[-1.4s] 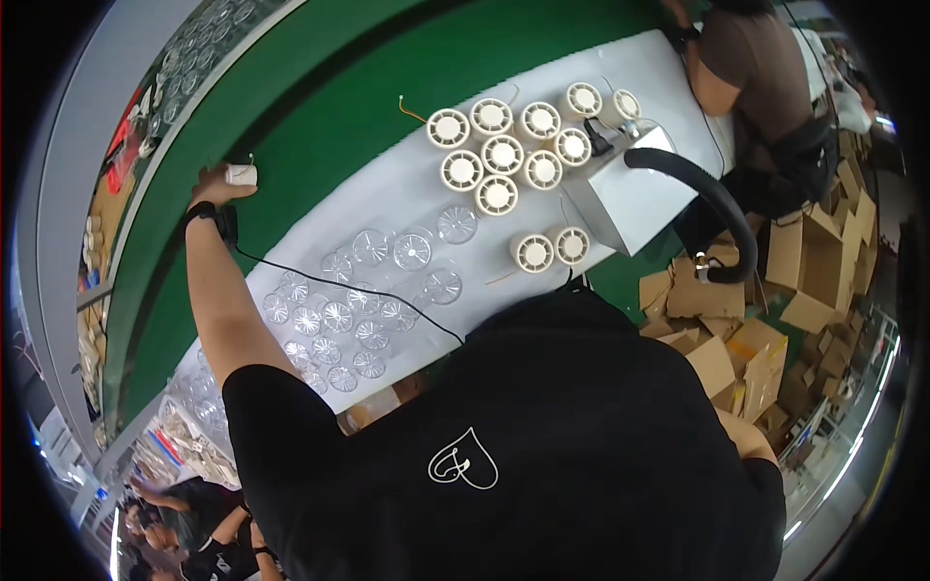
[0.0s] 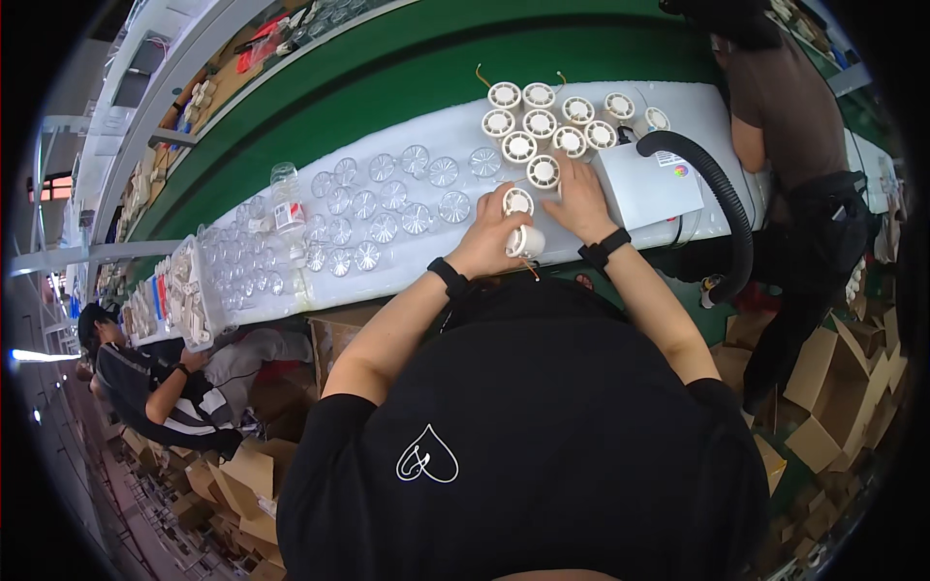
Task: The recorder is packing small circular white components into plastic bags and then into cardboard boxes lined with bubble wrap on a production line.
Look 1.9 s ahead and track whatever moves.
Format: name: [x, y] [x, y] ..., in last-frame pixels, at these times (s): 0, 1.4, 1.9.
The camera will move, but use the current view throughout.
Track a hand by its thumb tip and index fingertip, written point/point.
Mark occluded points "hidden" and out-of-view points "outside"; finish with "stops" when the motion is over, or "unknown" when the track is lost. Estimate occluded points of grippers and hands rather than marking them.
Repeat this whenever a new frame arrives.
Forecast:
white round component with wires: [526, 243] [543, 221] [537, 223]
white round component with wires: [517, 203] [497, 212] [497, 212]
left hand: [521, 261]/[531, 227] outside outside
right hand: [547, 195]/[557, 156] [538, 237]/[546, 207] [529, 241]/[540, 209]

